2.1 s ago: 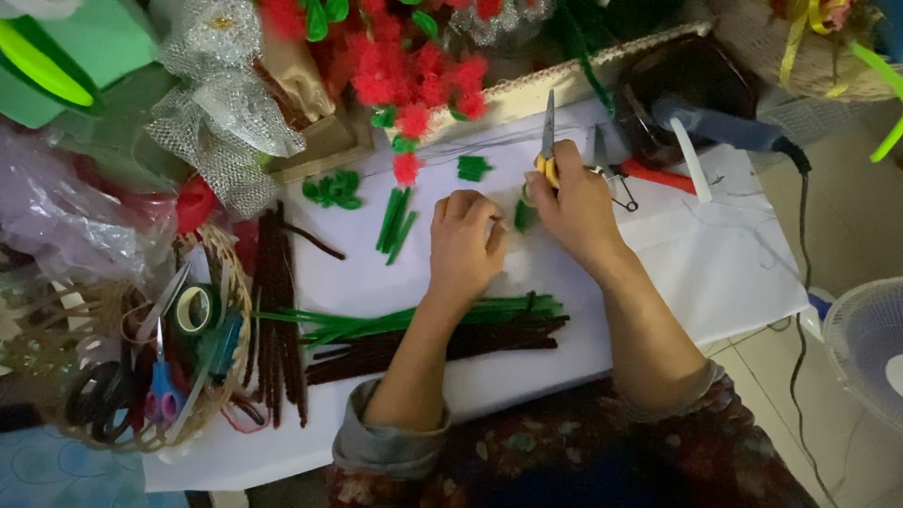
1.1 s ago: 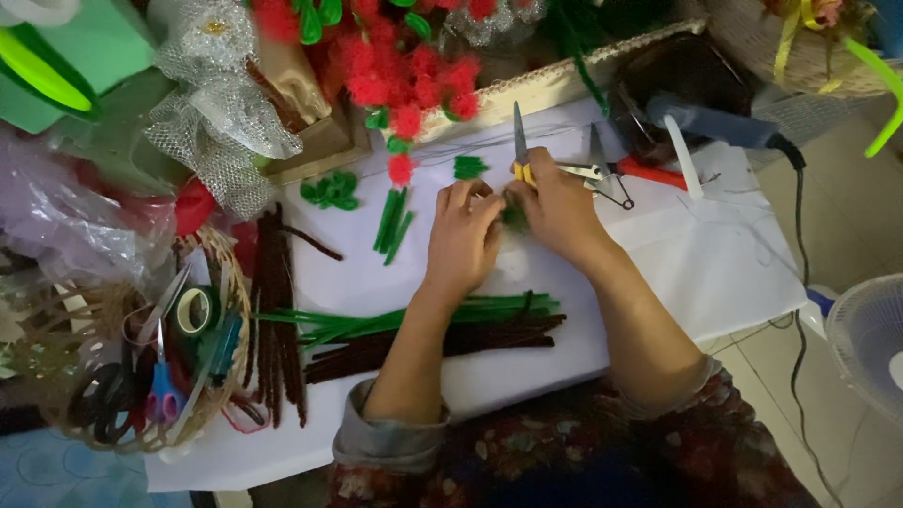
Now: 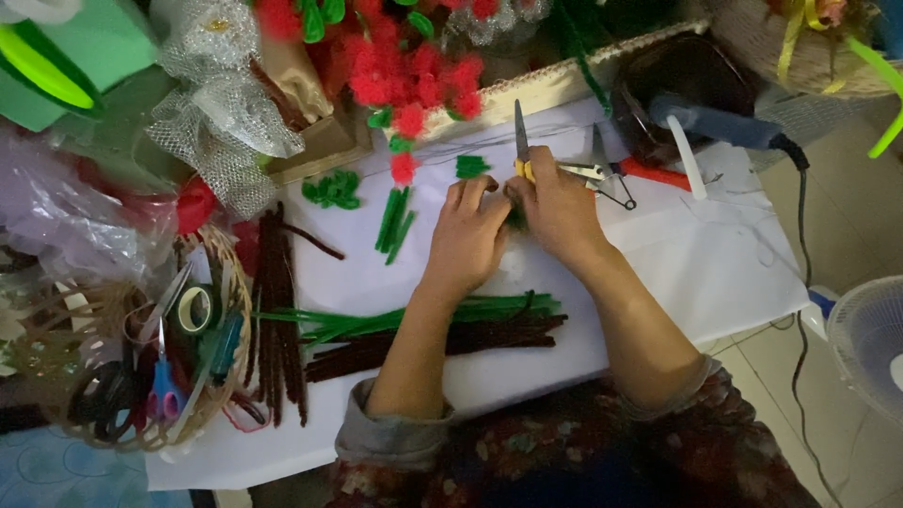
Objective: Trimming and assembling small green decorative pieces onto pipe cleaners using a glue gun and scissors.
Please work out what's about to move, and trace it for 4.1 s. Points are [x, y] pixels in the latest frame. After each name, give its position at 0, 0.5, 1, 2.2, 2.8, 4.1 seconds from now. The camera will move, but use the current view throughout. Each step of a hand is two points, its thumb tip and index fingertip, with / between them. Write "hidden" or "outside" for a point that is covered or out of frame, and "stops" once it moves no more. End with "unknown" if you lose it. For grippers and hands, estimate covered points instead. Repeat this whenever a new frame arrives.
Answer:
yellow-handled scissors: [523, 162] [549, 148] [561, 153] [541, 165] [552, 150] [548, 159]
right hand: [515, 179]/[525, 164] [537, 164]/[552, 149] [541, 164]/[561, 156] [524, 178]/[545, 163] [543, 162]/[555, 149] [537, 174]/[553, 164]

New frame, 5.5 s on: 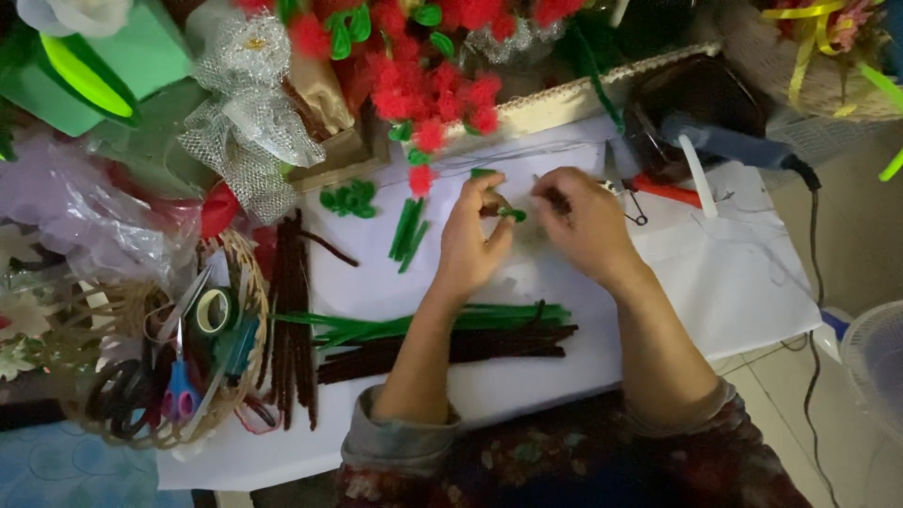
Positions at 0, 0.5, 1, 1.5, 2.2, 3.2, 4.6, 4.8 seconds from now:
left hand: [508, 222]/[502, 179] [508, 225]/[483, 169] [510, 220]/[513, 214] [507, 219]/[510, 218] [494, 204]/[503, 198] [496, 209]/[499, 209] [497, 211]/[502, 207] [494, 211]/[495, 210]
right hand: [539, 200]/[538, 192] [523, 210]/[513, 195] [524, 202]/[515, 197] [524, 214]/[524, 206] [528, 199]/[527, 200] [524, 203]/[523, 196] [526, 202]/[527, 191] [516, 210]/[512, 199]

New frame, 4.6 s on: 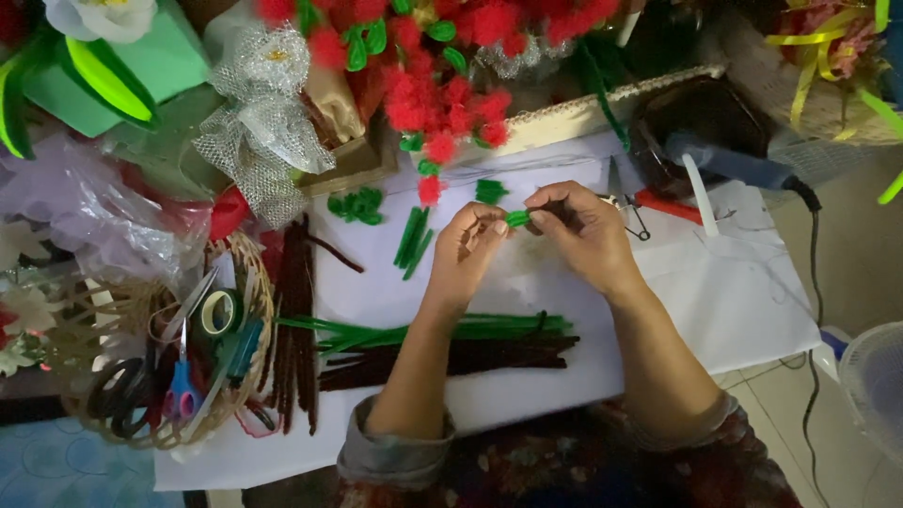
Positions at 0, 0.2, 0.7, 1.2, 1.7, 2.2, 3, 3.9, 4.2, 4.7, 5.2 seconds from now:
left hand: [504, 222]/[509, 219] [500, 222]/[501, 222] [501, 232]/[502, 226] [497, 229]/[500, 238] [497, 224]/[505, 233] [495, 220]/[500, 213] [500, 221]/[502, 221] [492, 221]/[499, 227] [492, 220]/[496, 231] [503, 227]/[510, 235] [505, 226]/[509, 235]
right hand: [533, 214]/[534, 204] [522, 222]/[519, 211] [519, 225]/[516, 216] [516, 226]/[513, 220] [515, 219]/[514, 218] [517, 222]/[506, 228] [522, 209]/[527, 205] [583, 175]/[574, 209] [524, 217]/[523, 186] [516, 209]/[508, 211] [522, 212]/[509, 199]

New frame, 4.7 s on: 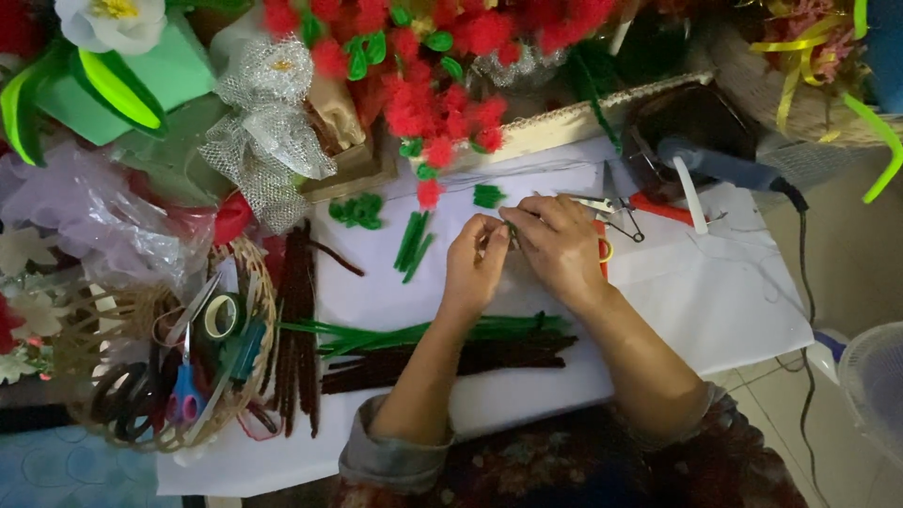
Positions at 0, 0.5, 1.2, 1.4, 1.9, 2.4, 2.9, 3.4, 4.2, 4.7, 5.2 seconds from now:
right hand: [511, 210]/[504, 212] [518, 214]/[505, 201] [521, 218]/[510, 191] [526, 215]/[511, 199] [529, 214]/[510, 202] [523, 215]/[504, 194] [526, 214]/[508, 199] [526, 219]/[511, 205] [521, 221]/[506, 191] [522, 219]/[509, 201] [518, 218]/[501, 193]

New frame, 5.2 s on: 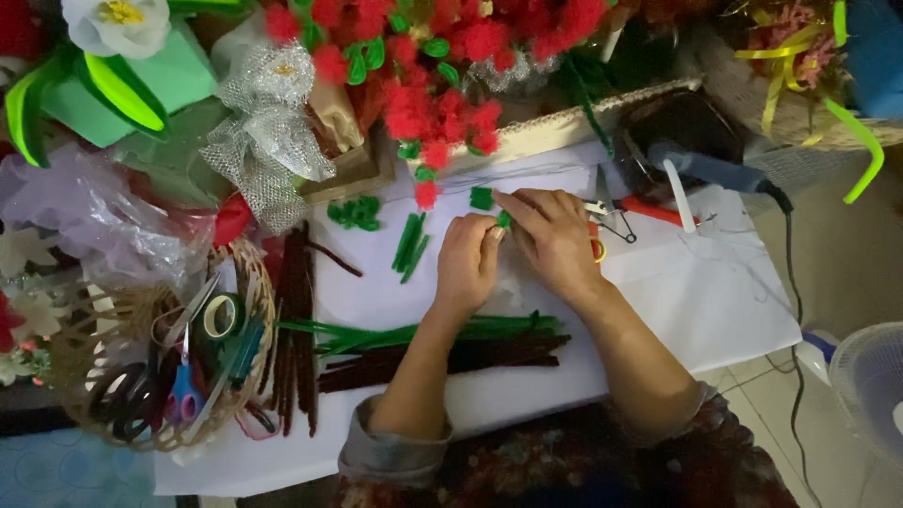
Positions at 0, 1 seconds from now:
right hand: [513, 219]/[497, 195] [531, 218]/[505, 205]

